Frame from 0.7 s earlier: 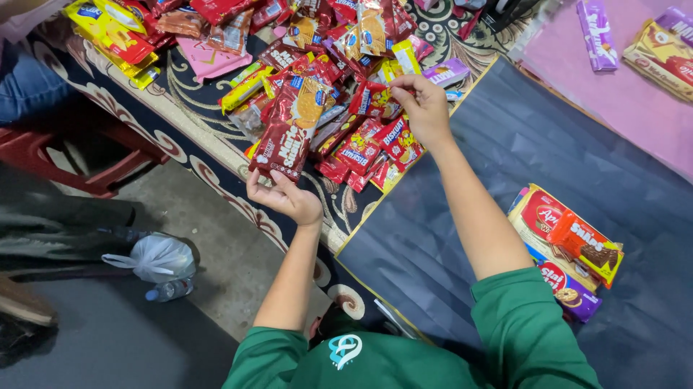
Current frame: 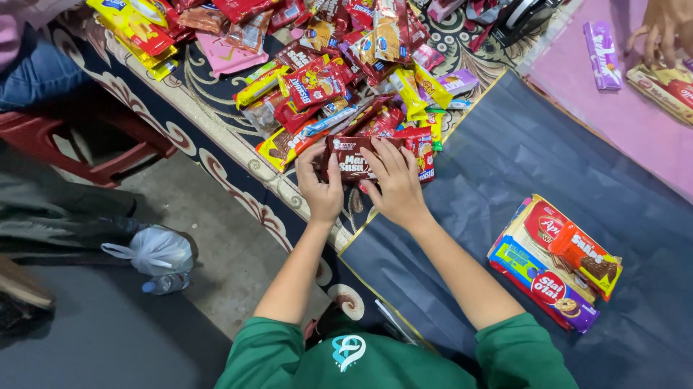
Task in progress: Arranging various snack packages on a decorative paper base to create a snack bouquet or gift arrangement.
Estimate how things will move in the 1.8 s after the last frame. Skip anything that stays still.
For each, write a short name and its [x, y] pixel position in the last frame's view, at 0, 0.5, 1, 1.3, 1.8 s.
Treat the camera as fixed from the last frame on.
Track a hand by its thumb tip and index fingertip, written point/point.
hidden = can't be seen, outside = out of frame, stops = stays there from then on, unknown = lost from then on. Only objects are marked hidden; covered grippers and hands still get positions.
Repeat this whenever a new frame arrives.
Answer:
dark red Marie Susu biscuit pack: [365, 158] [359, 181] stops
left hand: [333, 154]/[323, 148] [245, 115]/[231, 109] [252, 97]/[246, 93] [256, 97]/[252, 95] [340, 88]/[328, 74]
right hand: [361, 179]/[362, 149] [377, 190]/[355, 180] [377, 191]/[357, 179] [380, 193]/[359, 179] [369, 205]/[363, 189]

